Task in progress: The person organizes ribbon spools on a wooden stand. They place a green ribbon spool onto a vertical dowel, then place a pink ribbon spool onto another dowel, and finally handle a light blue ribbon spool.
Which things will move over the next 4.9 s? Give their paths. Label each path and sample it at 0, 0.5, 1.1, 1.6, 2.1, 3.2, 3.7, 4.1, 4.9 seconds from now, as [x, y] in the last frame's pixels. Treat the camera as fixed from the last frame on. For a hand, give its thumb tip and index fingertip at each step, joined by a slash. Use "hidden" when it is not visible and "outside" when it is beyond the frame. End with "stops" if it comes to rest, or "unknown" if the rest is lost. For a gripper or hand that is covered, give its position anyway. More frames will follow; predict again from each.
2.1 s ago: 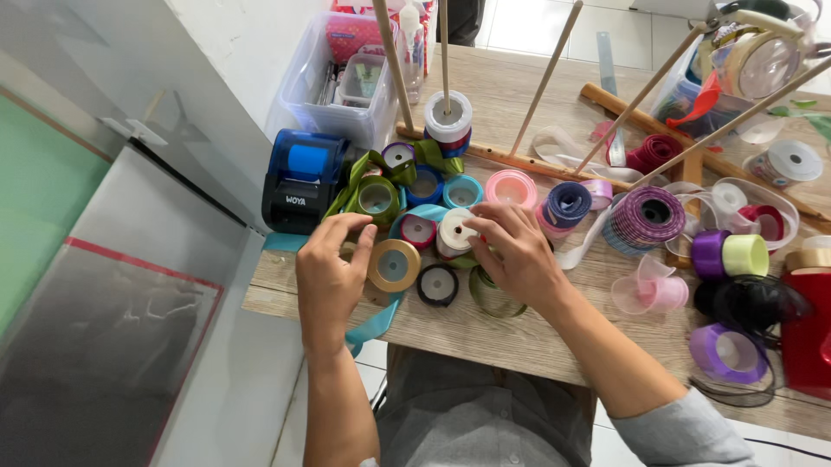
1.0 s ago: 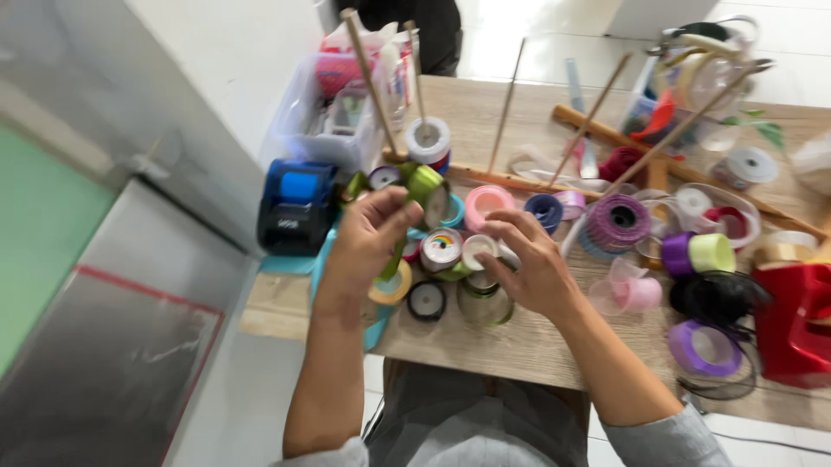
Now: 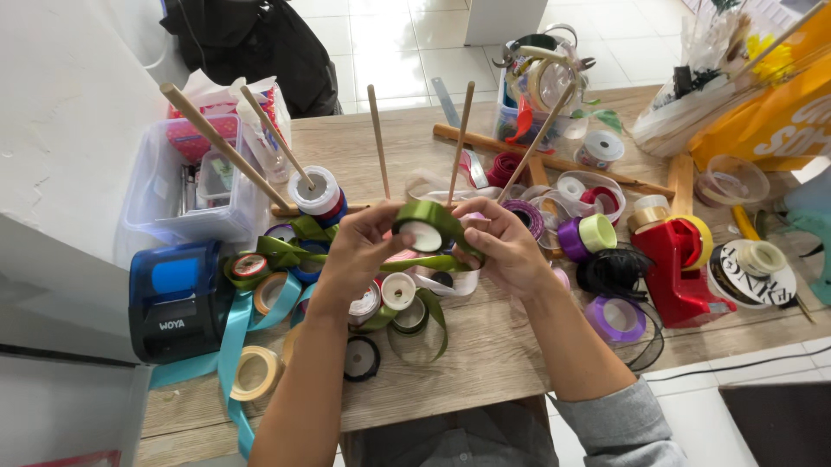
olive green satin ribbon spool: [425, 226] [441, 227] [439, 242] [437, 249] [437, 246] [444, 251] [421, 211] [336, 175] [448, 241]
left hand: [420, 237]/[416, 208] [445, 246]/[436, 213] [424, 253]/[420, 225] [439, 261]/[436, 235] [433, 256]/[431, 229] [442, 265]/[445, 234] [414, 229]/[404, 199] [331, 192]/[315, 170] [446, 256]/[442, 229]
right hand: [466, 233]/[456, 211] [472, 225]/[450, 224] [470, 245]/[459, 233] [463, 240]/[448, 241] [460, 242]/[450, 242] [466, 246]/[455, 251] [476, 243]/[473, 219] [522, 209]/[541, 207] [454, 234]/[453, 217]

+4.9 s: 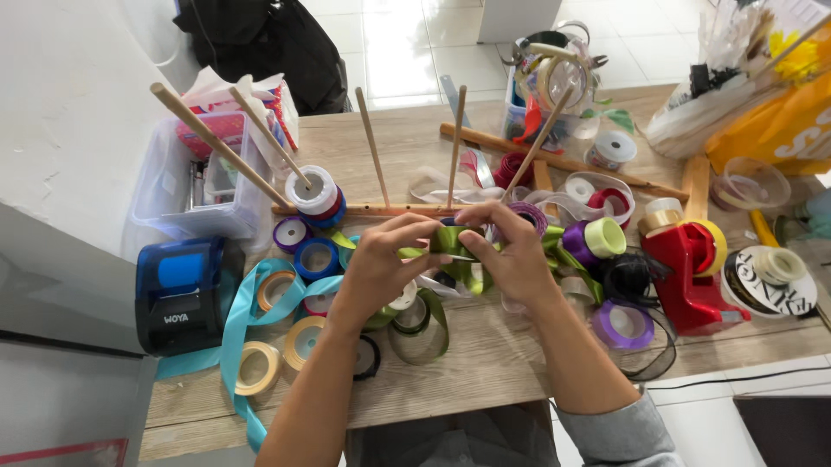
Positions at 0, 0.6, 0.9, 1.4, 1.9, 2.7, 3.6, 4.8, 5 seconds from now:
olive green satin ribbon spool: [451, 241] [449, 236] [457, 252] [446, 249] [445, 255] [439, 261] stops
left hand: [449, 256]/[445, 229] [439, 252]/[438, 220] [443, 258]/[456, 226] [436, 258]/[436, 235] [440, 261]/[442, 238] [436, 270]/[441, 248] [438, 268]/[447, 253] [441, 273]/[443, 245] [435, 269]/[440, 248]
right hand: [457, 234]/[457, 217] [476, 243]/[463, 232] [460, 254]/[449, 244] [465, 251]/[451, 242] [455, 259]/[448, 249] [451, 266]/[440, 257] [450, 266]/[440, 261] [458, 267]/[448, 254] [459, 262]/[448, 253]

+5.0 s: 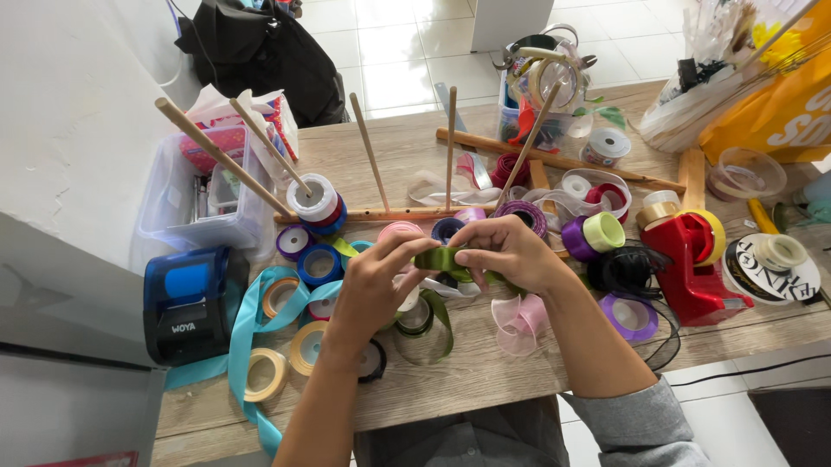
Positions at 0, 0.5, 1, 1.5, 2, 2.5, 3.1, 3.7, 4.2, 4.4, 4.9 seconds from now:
olive green satin ribbon spool: [440, 259] [333, 209] [403, 232] [434, 249] [437, 253] [434, 258] [441, 257] [444, 271] [423, 244] [315, 207] [400, 239]
left hand: [435, 268]/[439, 246] [333, 217]/[312, 198] [413, 242]/[397, 216] [435, 261]/[427, 233] [433, 265]/[425, 238] [430, 269]/[423, 241] [433, 273]/[418, 251] [446, 283]/[448, 257] [417, 257]/[419, 230] [302, 221]/[279, 200] [401, 246]/[401, 217]
right hand: [458, 261]/[447, 252] [514, 204]/[503, 192] [515, 214]/[536, 159] [446, 256]/[447, 225] [463, 248]/[464, 243] [477, 268]/[477, 265] [469, 253]/[447, 252] [458, 269]/[446, 269] [462, 254]/[446, 224] [510, 211]/[513, 198] [482, 213]/[492, 213]

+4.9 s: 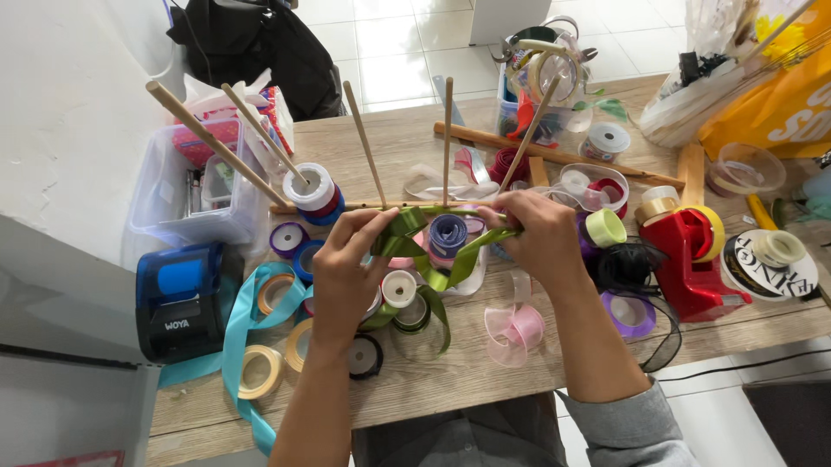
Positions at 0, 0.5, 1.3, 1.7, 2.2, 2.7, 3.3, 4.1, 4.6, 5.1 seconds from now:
olive green satin ribbon spool: [395, 233] [378, 227] [416, 248] [427, 251] [432, 249] [432, 248] [432, 247] [431, 240] [437, 246] [436, 247]
left hand: [395, 241]/[395, 211] [382, 235]/[378, 207] [417, 259]/[418, 228] [428, 266]/[425, 238] [427, 261]/[424, 230] [418, 255]/[423, 236] [418, 254]/[431, 238] [420, 252]/[422, 236] [427, 255]/[427, 232] [423, 255]/[434, 233]
right hand: [478, 208]/[488, 208] [707, 149]/[711, 170] [430, 263]/[434, 226] [455, 241]/[450, 230] [451, 251]/[442, 251] [454, 252]/[444, 237] [450, 255]/[439, 247] [457, 249]/[457, 244] [463, 244]/[448, 244] [455, 253]/[443, 239]

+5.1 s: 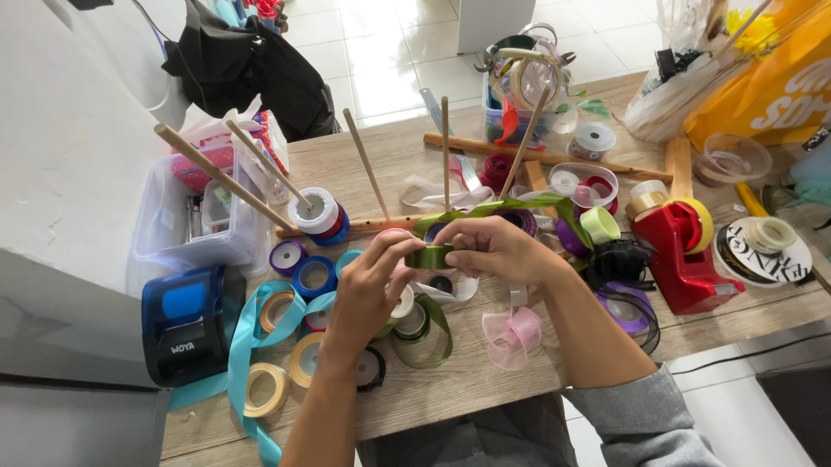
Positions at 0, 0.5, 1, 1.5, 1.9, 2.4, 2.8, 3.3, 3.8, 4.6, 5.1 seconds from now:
olive green satin ribbon spool: [428, 257] [435, 255] [437, 259] [431, 255] [415, 247] [334, 217] [419, 255] [422, 259] [411, 258] stops
left hand: [417, 265]/[425, 243] [428, 269]/[435, 240] [427, 271]/[437, 248] [414, 264]/[423, 242] [410, 262]/[411, 235] [324, 230]/[303, 212] [416, 266]/[413, 240] [414, 269]/[414, 243] [403, 268]/[403, 240] [403, 268]/[395, 240] [401, 274]/[393, 244]
right hand: [449, 261]/[436, 249] [450, 262]/[444, 253] [445, 264]/[437, 252] [451, 260]/[441, 247] [442, 262]/[430, 233] [470, 227]/[483, 193] [440, 244]/[427, 238] [452, 256]/[456, 253] [430, 302]/[442, 272] [454, 253]/[462, 247] [469, 232]/[458, 238]

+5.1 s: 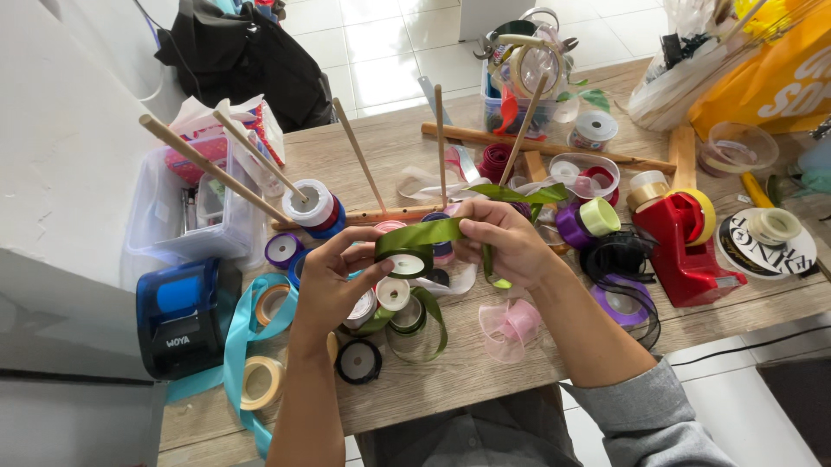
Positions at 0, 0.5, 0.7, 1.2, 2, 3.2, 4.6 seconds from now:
olive green satin ribbon spool: [404, 253] [416, 249] [420, 253] [436, 250] [352, 236] [418, 249] [429, 257]
left hand: [394, 266]/[386, 235] [402, 266]/[390, 239] [410, 261]/[400, 235] [423, 266]/[429, 252] [355, 248]/[358, 233] [410, 263]/[397, 271] [419, 270]/[424, 247]
right hand: [464, 223]/[452, 229] [447, 251]/[451, 244] [444, 261]/[432, 253] [429, 266]/[424, 255] [570, 151]/[574, 163] [445, 249]/[437, 229] [442, 254]/[433, 252]

